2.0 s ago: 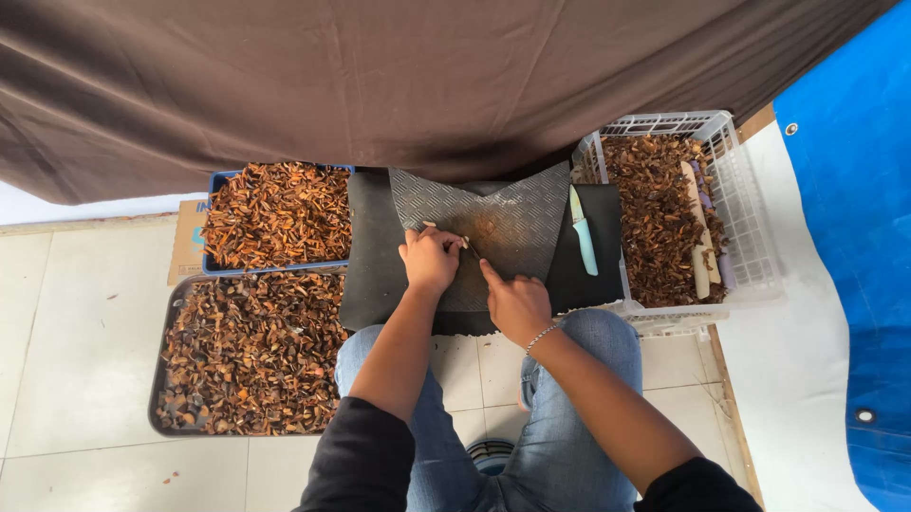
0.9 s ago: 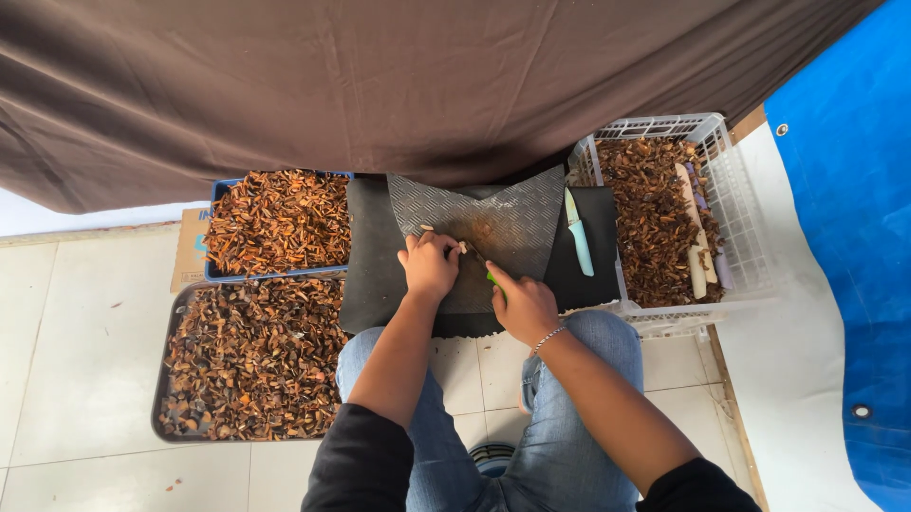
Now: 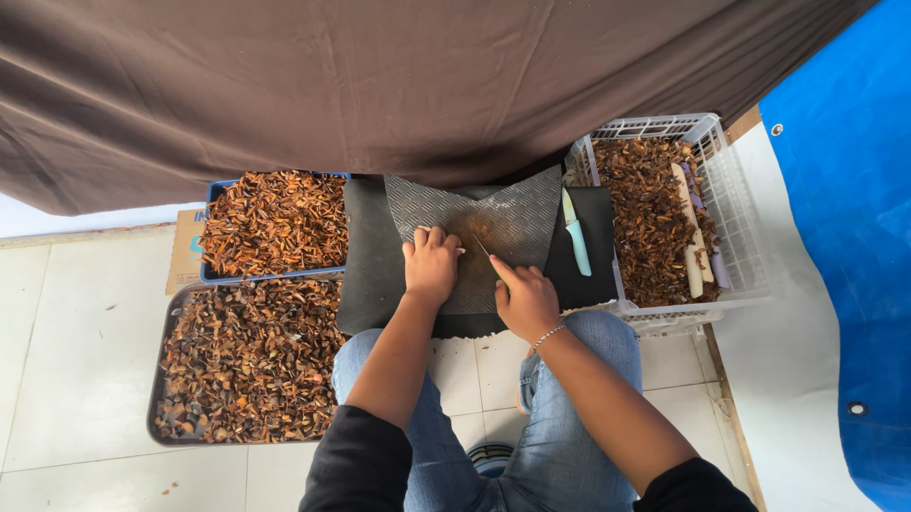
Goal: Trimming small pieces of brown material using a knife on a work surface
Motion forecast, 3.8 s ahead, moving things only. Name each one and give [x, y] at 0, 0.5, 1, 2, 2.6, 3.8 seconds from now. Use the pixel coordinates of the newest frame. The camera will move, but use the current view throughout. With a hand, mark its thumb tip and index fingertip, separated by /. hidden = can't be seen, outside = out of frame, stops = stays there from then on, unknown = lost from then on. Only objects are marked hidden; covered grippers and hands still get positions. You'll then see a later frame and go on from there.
left hand: [457, 255]/[456, 247] [462, 255]/[456, 251] [461, 258]/[461, 254] [302, 207]/[311, 205] [294, 184]/[280, 175] [295, 215]/[299, 214]

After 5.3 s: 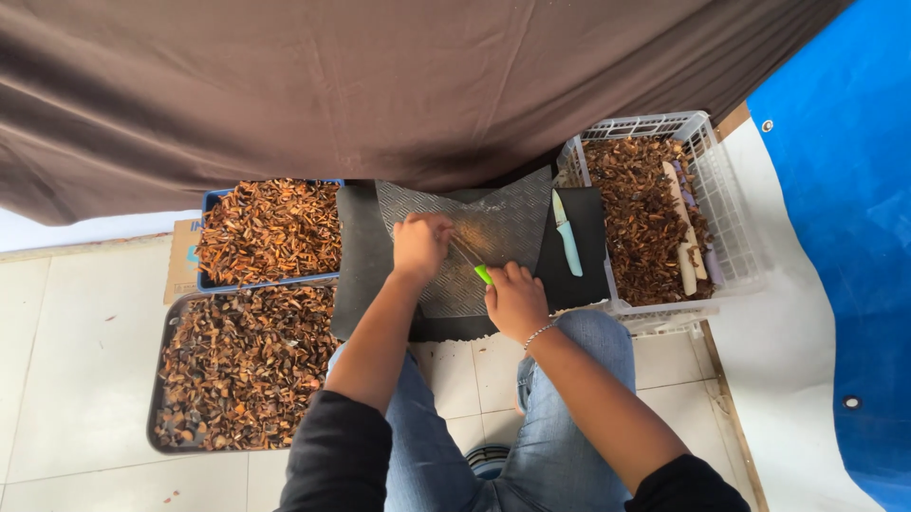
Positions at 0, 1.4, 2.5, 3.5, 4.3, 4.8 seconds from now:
left hand: [448, 234]/[450, 230] [446, 259]/[445, 253] stops
right hand: [488, 290]/[489, 273] [482, 299]/[475, 274] [480, 297]/[472, 271] [474, 295]/[468, 268] [483, 292]/[469, 266] [485, 289]/[486, 253]

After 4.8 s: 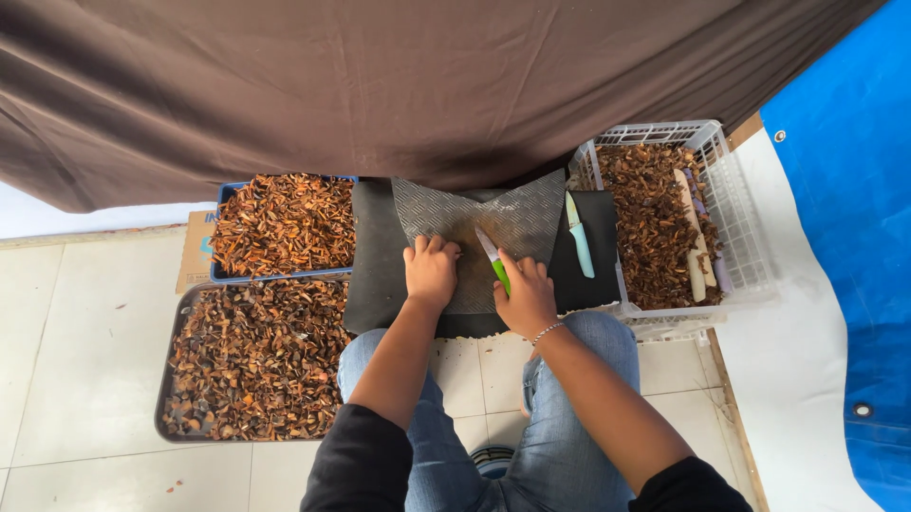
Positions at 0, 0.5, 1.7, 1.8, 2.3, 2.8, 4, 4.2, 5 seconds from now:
left hand: [456, 257]/[455, 255] [450, 251]/[447, 252] [265, 175]/[278, 168] [266, 175]/[273, 168] [265, 289]/[274, 288] [291, 384]/[275, 376] [280, 416]/[274, 408] [302, 430]/[286, 422] [290, 399]/[285, 396]
right hand: [497, 288]/[499, 252] [521, 253]/[523, 222] [512, 239]/[514, 220] [512, 238]/[515, 220] [511, 244]/[514, 224] [518, 247]/[521, 229] [518, 249]/[520, 233] stops

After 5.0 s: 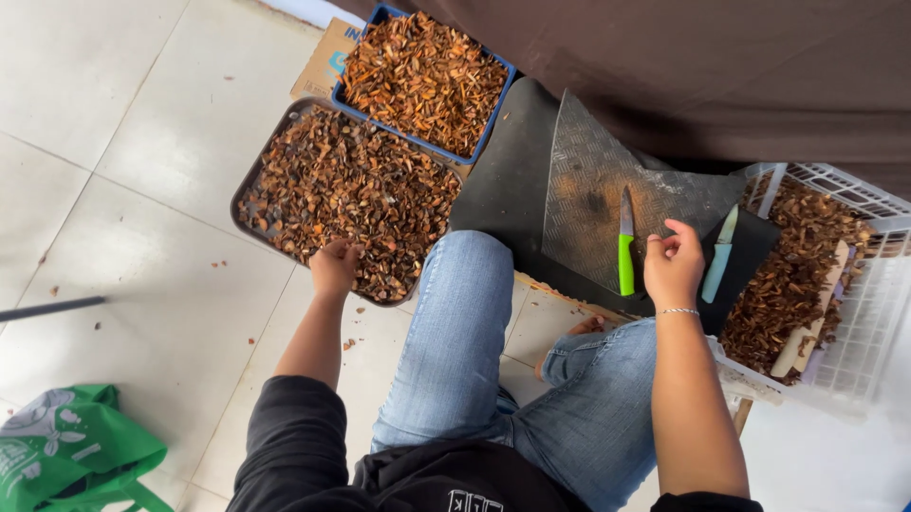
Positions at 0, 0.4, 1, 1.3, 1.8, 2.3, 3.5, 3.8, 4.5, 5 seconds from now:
left hand: [358, 250]/[354, 245] [460, 171]/[462, 154] [603, 201]/[599, 197] [595, 206]/[595, 194] [602, 210]/[599, 204] stops
right hand: [652, 237]/[663, 224] [620, 254]/[637, 237] [634, 261]/[643, 240] [629, 262]/[642, 238] [618, 260]/[627, 227] stops

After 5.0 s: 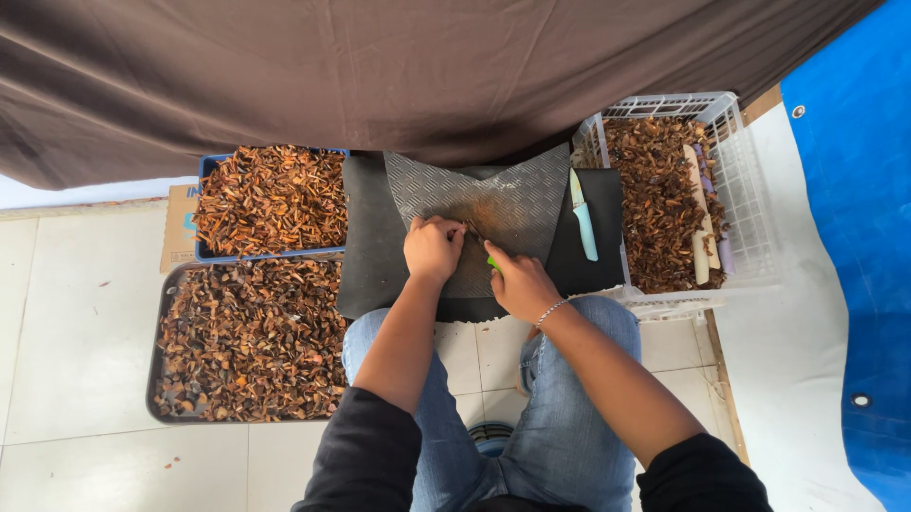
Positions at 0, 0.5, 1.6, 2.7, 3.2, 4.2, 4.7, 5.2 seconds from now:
green-handled paring knife: [490, 256] [488, 256] [496, 239] [502, 237] [500, 243] stops
left hand: [462, 234]/[461, 231] [461, 234]/[461, 232] [461, 233]/[458, 231] [462, 230]/[463, 226] [452, 225]/[450, 223] [289, 166]/[290, 176] [282, 236]/[300, 250] [340, 337]/[315, 313]
right hand: [494, 273]/[483, 243] [496, 272]/[482, 244] [505, 269]/[495, 240] [507, 259]/[503, 227] [503, 263]/[507, 225] [494, 249]/[497, 212] [494, 245]/[495, 212] [497, 255]/[498, 224]

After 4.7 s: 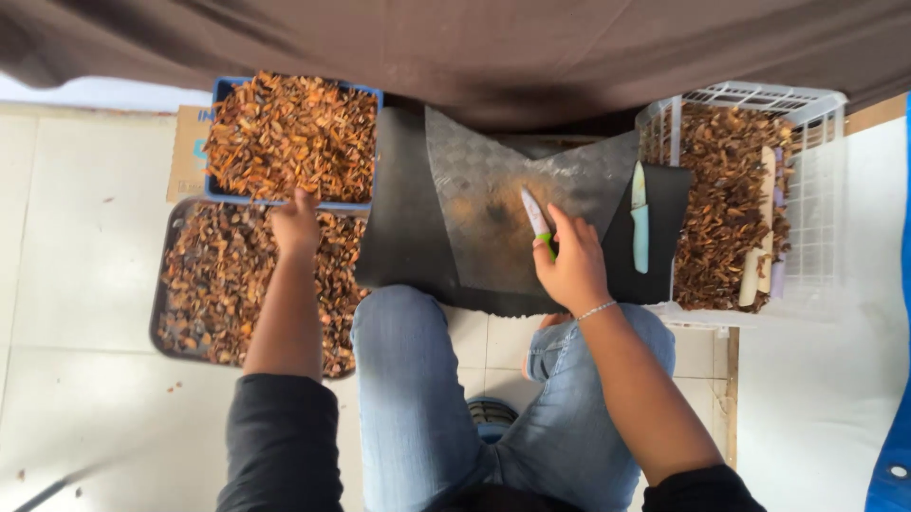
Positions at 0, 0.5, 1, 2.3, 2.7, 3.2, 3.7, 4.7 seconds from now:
green-handled paring knife: [544, 235] [542, 237] [545, 237] [545, 237] [550, 237] [552, 254] [542, 257] [542, 253]
small dark brown piece: hidden hidden hidden hidden [474, 218] [508, 223] [510, 225] [516, 218]
left hand: [305, 188]/[322, 205] [355, 304]/[330, 275] [336, 300]/[331, 296] [307, 261]/[306, 260] [473, 222]/[480, 212] [506, 228]/[508, 223] [507, 232]/[505, 228] [510, 222]/[511, 213]
right hand: [540, 242]/[550, 207] [541, 254]/[549, 219] [542, 255]/[551, 221] [537, 261]/[546, 230] [550, 253]/[554, 231] [551, 269]/[553, 246] [541, 273]/[538, 241] [542, 272]/[539, 241]

